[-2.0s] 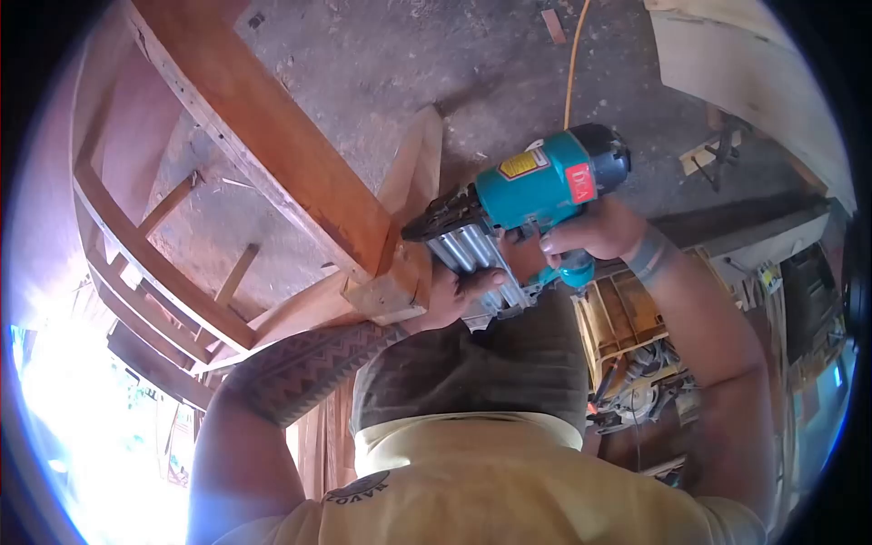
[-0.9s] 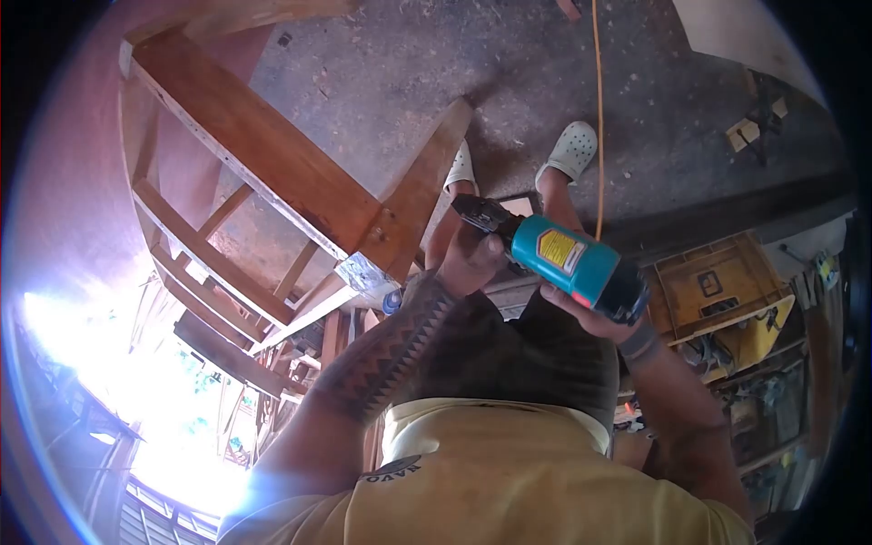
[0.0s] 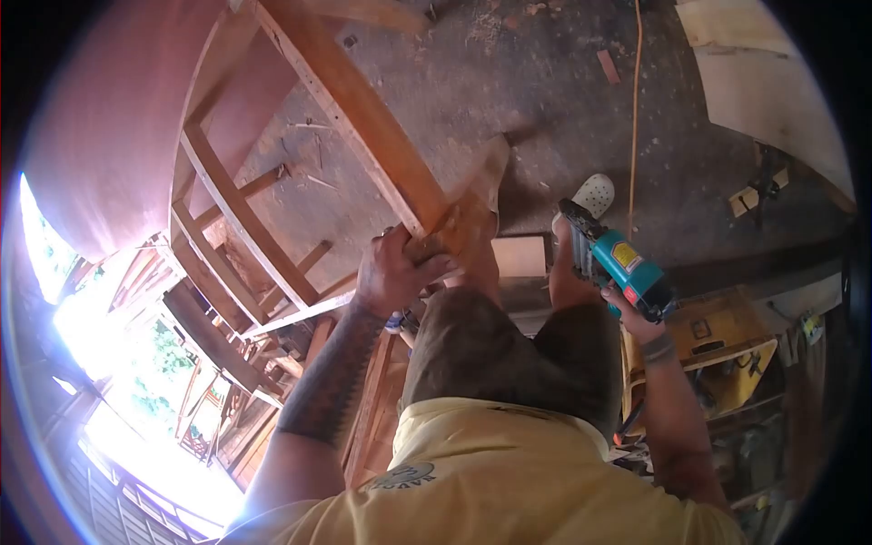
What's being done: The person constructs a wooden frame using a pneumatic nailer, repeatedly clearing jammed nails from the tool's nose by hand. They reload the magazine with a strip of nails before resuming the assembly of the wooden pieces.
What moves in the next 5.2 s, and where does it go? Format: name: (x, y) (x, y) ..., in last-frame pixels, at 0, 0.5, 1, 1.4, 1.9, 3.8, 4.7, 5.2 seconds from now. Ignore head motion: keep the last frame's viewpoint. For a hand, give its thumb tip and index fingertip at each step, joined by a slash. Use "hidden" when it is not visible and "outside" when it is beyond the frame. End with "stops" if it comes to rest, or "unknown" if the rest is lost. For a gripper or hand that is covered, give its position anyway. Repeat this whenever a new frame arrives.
teal pneumatic nailer: (616, 262) (592, 283) (603, 309) (625, 348) (466, 483) (188, 503) (214, 519) (215, 515)
left hand: (456, 263)/(429, 233) (453, 261)/(420, 238) (454, 257)/(427, 231) (343, 292)/(342, 288) (377, 369)/(375, 346) (233, 401)/(217, 381) (268, 228)/(287, 229) (312, 204)/(324, 200)
right hand: (603, 292)/(610, 283) (590, 318)/(607, 278) (597, 351)/(615, 311) (620, 406)/(654, 349) (454, 506)/(485, 468) (202, 511)/(170, 495) (236, 521)/(211, 519) (243, 520)/(214, 512)

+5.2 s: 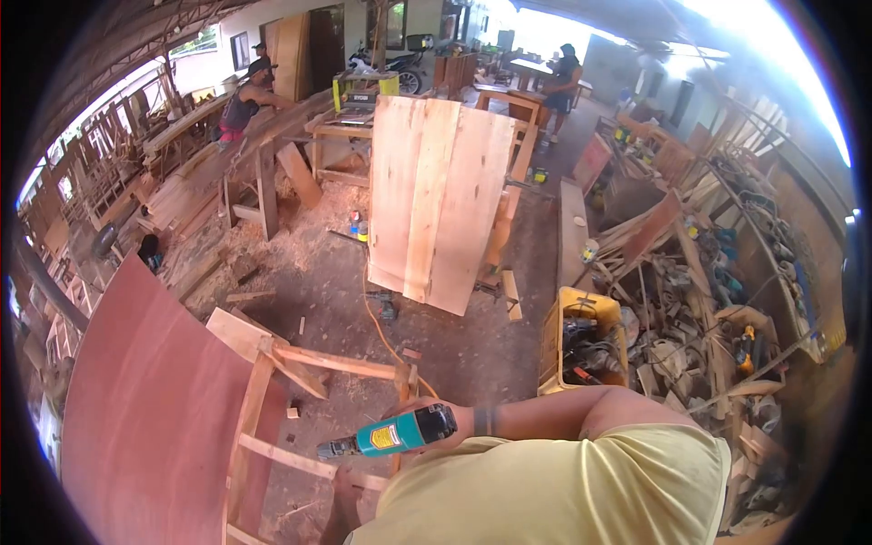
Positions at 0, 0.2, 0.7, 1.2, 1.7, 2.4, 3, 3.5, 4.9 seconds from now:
teal pneumatic nailer: (388, 435) (384, 398) (345, 346) (324, 379) (323, 401) (325, 395) (333, 389) (329, 397) (333, 410)
left hand: (350, 465)/(355, 464) (353, 443)/(355, 443) (347, 422)/(347, 420) (297, 401)/(285, 402) (296, 420)/(291, 431) (306, 448)/(281, 434) (282, 409)/(258, 383) (255, 411)/(259, 388) (249, 419)/(265, 394)
right hand: (412, 457)/(387, 433) (405, 415)/(380, 396) (363, 359)/(343, 347) (344, 392)/(342, 363) (337, 422)/(319, 388) (333, 419)/(307, 400) (346, 415)/(319, 396) (337, 416)/(312, 395) (345, 424)/(320, 403)

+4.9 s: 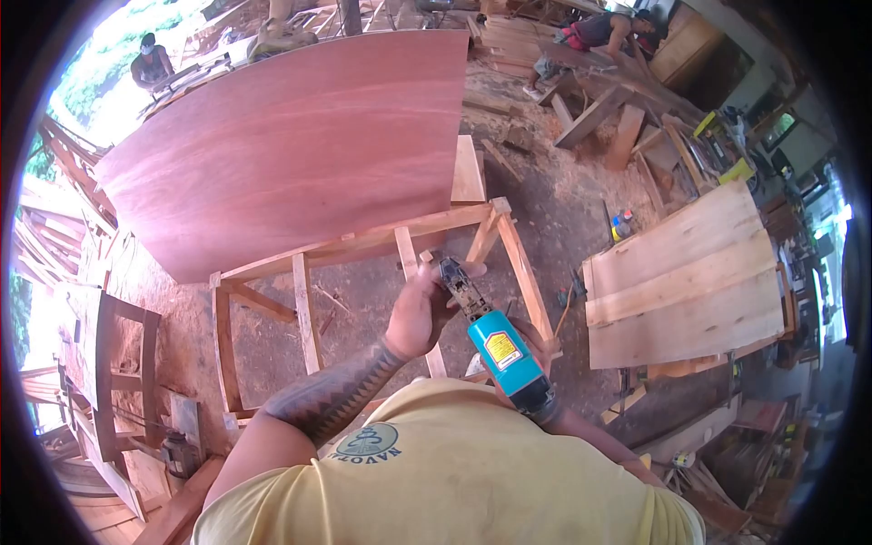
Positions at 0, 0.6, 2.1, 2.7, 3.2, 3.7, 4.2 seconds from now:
teal pneumatic nailer: (497, 346) (491, 367) (507, 394) (510, 394) (507, 395) (495, 388) (487, 386)
left hand: (437, 266)/(472, 267) (443, 280)/(474, 289) (516, 292)/(520, 293) (521, 298)/(524, 296) (509, 300)/(528, 287) (496, 282)/(523, 278) (510, 295)/(534, 287)
right hand: (484, 359)/(494, 327) (482, 375)/(491, 336) (524, 319)/(533, 310) (521, 320)/(531, 319) (526, 307)/(531, 315) (529, 319)/(526, 305) (532, 307)/(524, 302)

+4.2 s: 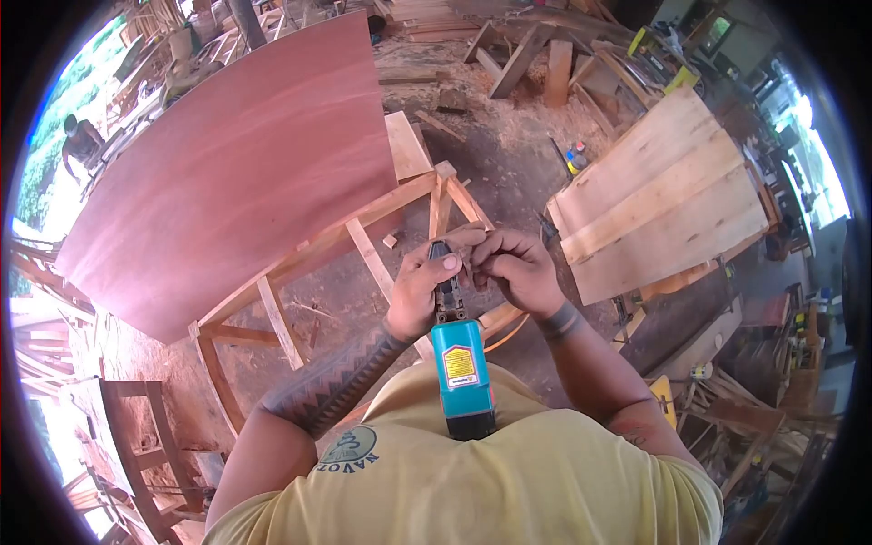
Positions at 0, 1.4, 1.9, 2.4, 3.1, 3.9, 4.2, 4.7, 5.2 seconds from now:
teal pneumatic nailer: (459, 358) (585, 339) (562, 276) (544, 278) (561, 280) stops
left hand: (453, 258)/(481, 242) (452, 286)/(452, 276) (429, 310)/(411, 306) (430, 306)/(416, 304) (515, 301)/(516, 302) (548, 286)/(532, 282) stops
right hand: (487, 263)/(476, 261) (584, 350)/(586, 335) (575, 286)/(568, 272) (563, 286)/(556, 271) (578, 298)/(565, 285) (579, 292)/(571, 280) (576, 291)/(566, 280) (574, 293)/(568, 286) (573, 294)/(563, 288)

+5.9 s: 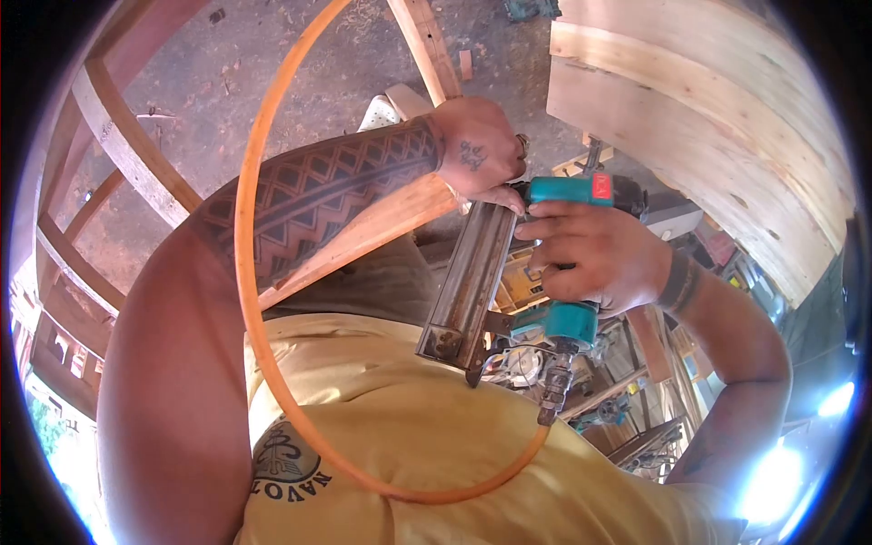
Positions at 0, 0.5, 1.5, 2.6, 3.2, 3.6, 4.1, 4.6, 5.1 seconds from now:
teal pneumatic nailer: (548, 218) (548, 217) (567, 254) (425, 394) (369, 516) (329, 539) (355, 401) (434, 317) (430, 297)
left hand: (517, 206)/(484, 168) (518, 207)/(483, 168) (501, 168)/(489, 146) (408, 329)/(420, 322) outside/(354, 530) outside/(315, 529) (340, 393)/(334, 362) (387, 271)/(395, 244) (411, 277)/(423, 246)
right hand: (570, 294)/(554, 284) (572, 300)/(562, 289) (568, 314)/(579, 289) (453, 432)/(466, 424) (416, 503)/(397, 485) (375, 520)/(386, 542) (389, 422)/(379, 403) (457, 345)/(467, 331) (455, 326)/(462, 291)

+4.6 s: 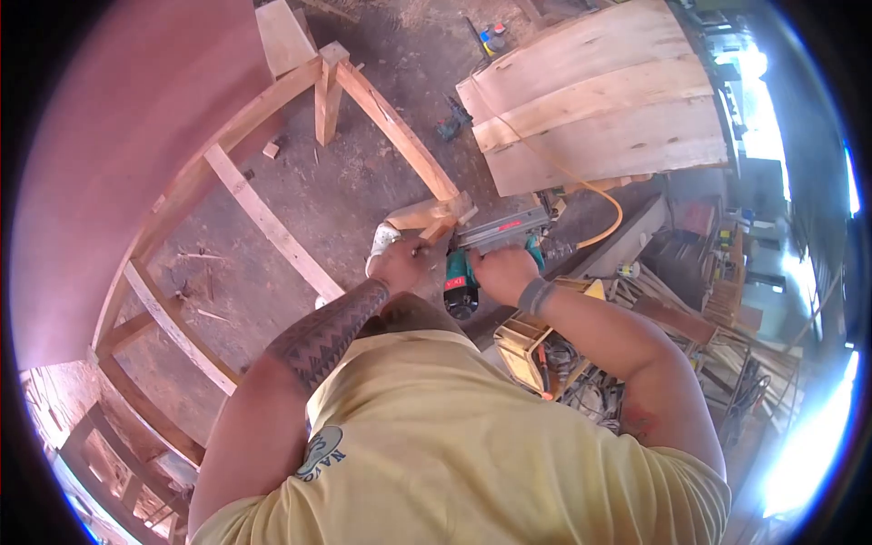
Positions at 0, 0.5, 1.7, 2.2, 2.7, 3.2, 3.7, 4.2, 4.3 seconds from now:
teal pneumatic nailer: (467, 270) (460, 259) (460, 253) (461, 256) (458, 254) (459, 254) (455, 250) (450, 249) (448, 248)
left hand: (431, 254)/(431, 245) (445, 251)/(446, 243) (441, 228)/(464, 229) (441, 229)/(466, 234) (443, 233)/(465, 237) (447, 233)/(466, 240) (445, 224)/(471, 230) stops
right hand: (486, 271)/(488, 262) (480, 260)/(474, 241) (479, 254)/(473, 235) (480, 258)/(475, 238) (480, 258)/(474, 237) (479, 257)/(475, 236) (473, 250)/(473, 232) (468, 247)/(468, 231) (467, 246)/(468, 229)

